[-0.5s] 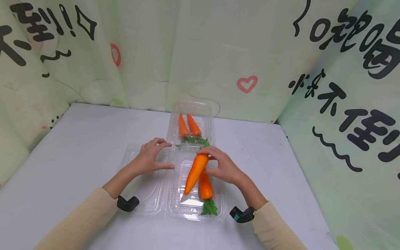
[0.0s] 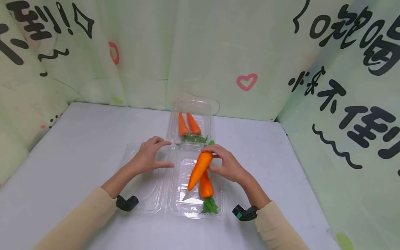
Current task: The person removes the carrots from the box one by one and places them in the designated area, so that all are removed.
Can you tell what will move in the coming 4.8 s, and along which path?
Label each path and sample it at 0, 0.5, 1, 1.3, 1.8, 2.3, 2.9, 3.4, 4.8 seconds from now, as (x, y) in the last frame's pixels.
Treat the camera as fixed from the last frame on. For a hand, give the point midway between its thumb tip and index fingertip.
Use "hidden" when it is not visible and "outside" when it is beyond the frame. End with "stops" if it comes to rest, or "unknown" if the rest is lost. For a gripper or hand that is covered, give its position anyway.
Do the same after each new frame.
light orange carrot with green leaves: (200, 169) (203, 166) (205, 164) (205, 163) (208, 162) (213, 161) (217, 161) (220, 160) (223, 160)
right hand: (209, 158) (212, 157) (215, 155) (215, 155) (219, 154) (222, 154) (227, 155) (230, 155) (232, 161)

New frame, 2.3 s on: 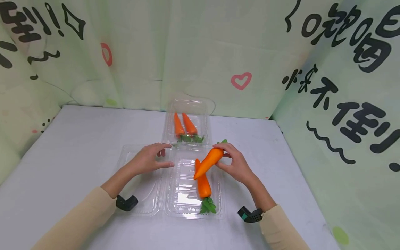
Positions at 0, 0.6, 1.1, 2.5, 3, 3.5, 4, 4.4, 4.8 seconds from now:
light orange carrot with green leaves: (209, 161) (214, 161) (217, 160) (220, 160) (222, 159) (223, 160) (226, 160) stops
right hand: (219, 154) (223, 154) (226, 155) (229, 160) (230, 161) (231, 162) (235, 163) (236, 163) (238, 164)

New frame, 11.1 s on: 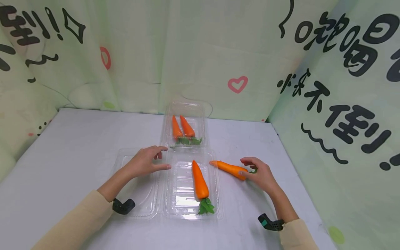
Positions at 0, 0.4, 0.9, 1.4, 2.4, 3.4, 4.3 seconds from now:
right hand: (244, 165) (244, 163) (242, 162) (240, 162) (235, 161) (230, 161) (226, 161)

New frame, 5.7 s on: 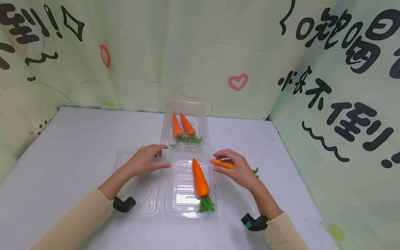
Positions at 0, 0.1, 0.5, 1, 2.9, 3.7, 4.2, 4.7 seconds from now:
right hand: (218, 161) (218, 161) (215, 162) (212, 163) (202, 168) (200, 170) (199, 173) (197, 174)

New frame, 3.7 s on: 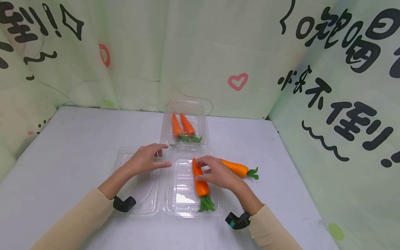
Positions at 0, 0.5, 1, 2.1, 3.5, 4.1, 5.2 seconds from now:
deep orange carrot with green leaves: (201, 181) (199, 181) (198, 180) (191, 185) (193, 178) (198, 172) (214, 166)
right hand: (200, 170) (199, 172) (197, 174) (195, 184) (199, 180) (205, 174) (223, 168)

